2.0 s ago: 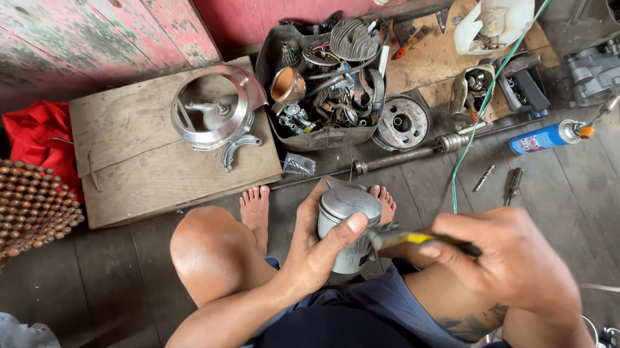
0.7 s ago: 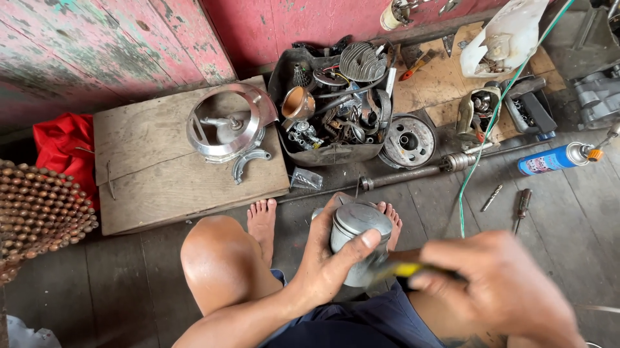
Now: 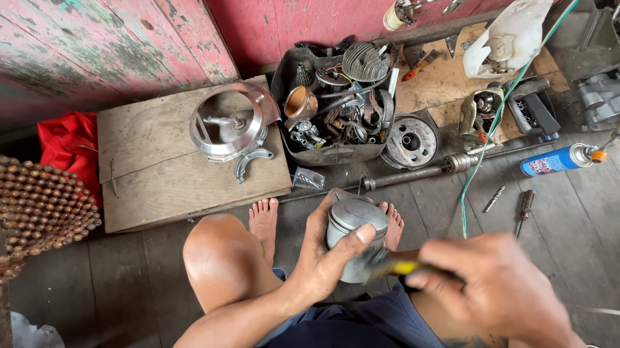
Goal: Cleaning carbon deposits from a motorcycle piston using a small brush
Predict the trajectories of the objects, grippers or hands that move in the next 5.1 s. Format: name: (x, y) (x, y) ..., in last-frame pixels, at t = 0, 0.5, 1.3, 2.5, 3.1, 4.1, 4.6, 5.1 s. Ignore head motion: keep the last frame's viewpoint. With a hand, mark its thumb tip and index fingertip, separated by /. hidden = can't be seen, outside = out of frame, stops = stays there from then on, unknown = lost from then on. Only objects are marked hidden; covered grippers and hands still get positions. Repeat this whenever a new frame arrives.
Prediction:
silver motorcycle piston: (356, 240) (356, 239) (358, 238) (356, 248) (346, 253) (356, 251) (357, 253) (360, 256)
small yellow and black wire brush: (408, 268) (405, 275) (410, 265) (426, 259) (430, 256) (432, 248) (427, 261) (428, 263)
left hand: (370, 229)/(370, 211) (371, 231)/(368, 213) (371, 226)/(372, 212) (355, 228)/(375, 220) (337, 234)/(371, 234) (349, 225)/(388, 225) (353, 228)/(386, 244) (351, 228)/(390, 242)
right hand: (410, 279)/(428, 280) (409, 286)/(409, 276) (412, 277)/(424, 276) (428, 268)/(453, 276) (435, 264)/(462, 275) (436, 257)/(462, 266) (433, 269)/(456, 275) (431, 271)/(455, 275)

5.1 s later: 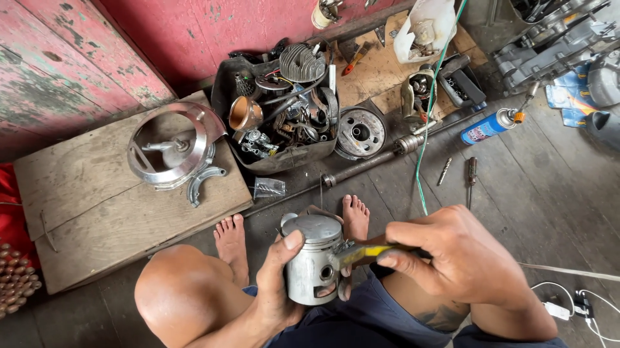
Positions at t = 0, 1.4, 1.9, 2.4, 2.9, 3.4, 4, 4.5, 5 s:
small yellow and black wire brush: (379, 251) (375, 247) (374, 249) (370, 243) (371, 243) (373, 243) (373, 236) (368, 244) (367, 242)
left hand: (297, 235)/(342, 239) (288, 238)/(339, 251) (292, 238)/(338, 244) (281, 234)/(332, 225) (295, 239)/(344, 252) (298, 231)/(347, 246) (289, 229)/(340, 245) (305, 231)/(350, 252) (301, 230)/(348, 256)
right hand: (382, 259)/(405, 257) (380, 254)/(403, 254) (378, 255)/(398, 253) (377, 249)/(399, 247) (374, 249)/(403, 250) (377, 253)/(405, 253) (377, 247)/(403, 249) (370, 253)/(401, 252) (369, 251)/(400, 250)

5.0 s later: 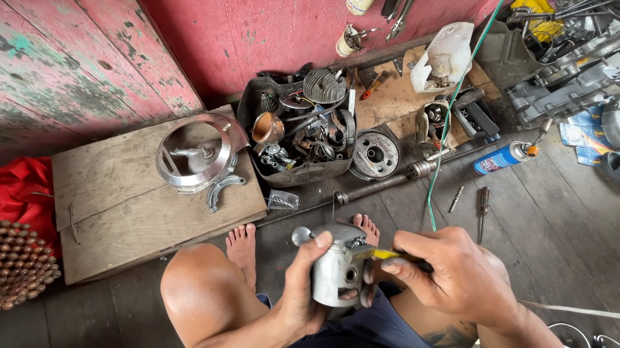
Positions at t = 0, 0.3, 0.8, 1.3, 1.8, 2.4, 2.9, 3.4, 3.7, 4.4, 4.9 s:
silver motorcycle piston: (338, 266) (333, 261) (336, 264) (342, 269) (338, 268) (348, 275) (325, 261) (323, 259) (329, 262) stops
left hand: (328, 233)/(370, 263) (320, 231)/(368, 245) (324, 232)/(370, 257) (334, 238)/(372, 268) (325, 235)/(373, 263) (338, 241)/(381, 263) (308, 229)/(363, 230) (306, 228)/(363, 231) (313, 229)/(357, 237) (312, 233)/(363, 247) (314, 234)/(361, 253)
right hand: (388, 263)/(418, 265) (388, 260)/(418, 262) (389, 261)/(419, 263) (390, 264)/(422, 268) (390, 258)/(419, 262) (389, 258)/(419, 262) (391, 259)/(423, 263) (393, 259)/(425, 263) (383, 263)/(415, 268) (383, 256)/(417, 264) (377, 266)/(403, 270)

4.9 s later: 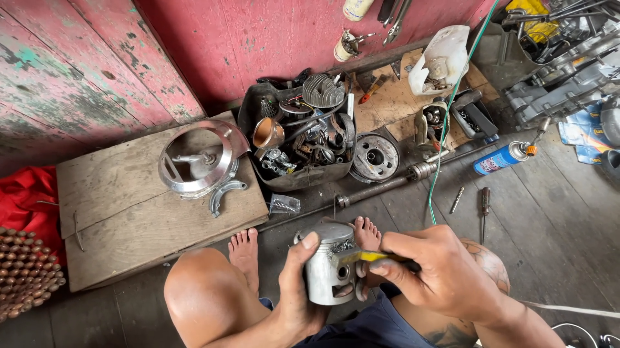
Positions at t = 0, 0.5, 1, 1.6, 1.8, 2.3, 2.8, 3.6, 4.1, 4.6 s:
silver motorcycle piston: (330, 264) (332, 264) (316, 257) (327, 262) (318, 261) (327, 266) (315, 257) (308, 225) (328, 232) (330, 237)
small yellow and black wire brush: (375, 256) (378, 252) (377, 244) (378, 251) (377, 246) (381, 246) (379, 245) (378, 241) (365, 266) (379, 250)
left hand: (313, 235)/(359, 253) (314, 231)/(362, 238) (293, 226)/(341, 226) (307, 230)/(357, 238) (297, 230)/(347, 232) (307, 234)/(362, 234) (290, 224)/(340, 226) (275, 195)/(321, 197) (302, 204)/(301, 201) (319, 209)/(336, 203)
right hand: (375, 265)/(400, 269) (377, 262)/(396, 265) (379, 254)/(411, 259) (380, 261)/(407, 268) (379, 255)/(411, 262) (381, 256)/(412, 263) (381, 255)/(414, 262) (390, 252)/(391, 251) (373, 275)/(375, 271) (384, 261)/(408, 266)

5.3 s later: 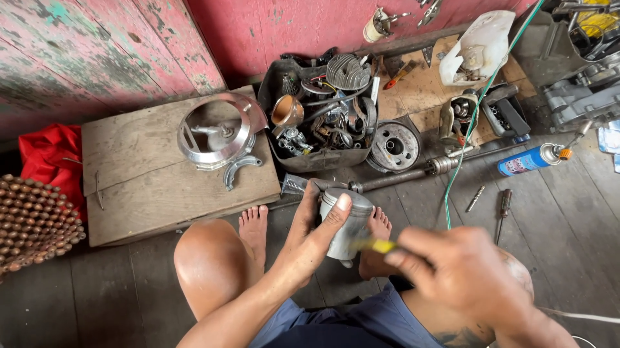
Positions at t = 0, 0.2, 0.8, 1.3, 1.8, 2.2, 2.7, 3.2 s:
small yellow and black wire brush: (387, 247) (388, 246) (392, 237) (376, 262) (397, 238) (390, 256) (400, 243) (380, 268)
left hand: (345, 198)/(346, 183) (344, 198)/(346, 179) (340, 195)/(344, 188) (344, 199)/(345, 179) (319, 191)/(311, 184) (338, 205)/(321, 192) (331, 196)/(353, 190) (338, 195)/(359, 206)
right hand: (389, 259)/(412, 264) (389, 258)/(409, 263) (393, 248)/(418, 259) (382, 270)/(390, 266) (404, 251)/(422, 254) (397, 267)/(412, 268) (402, 257)/(425, 262) (387, 275)/(393, 270)

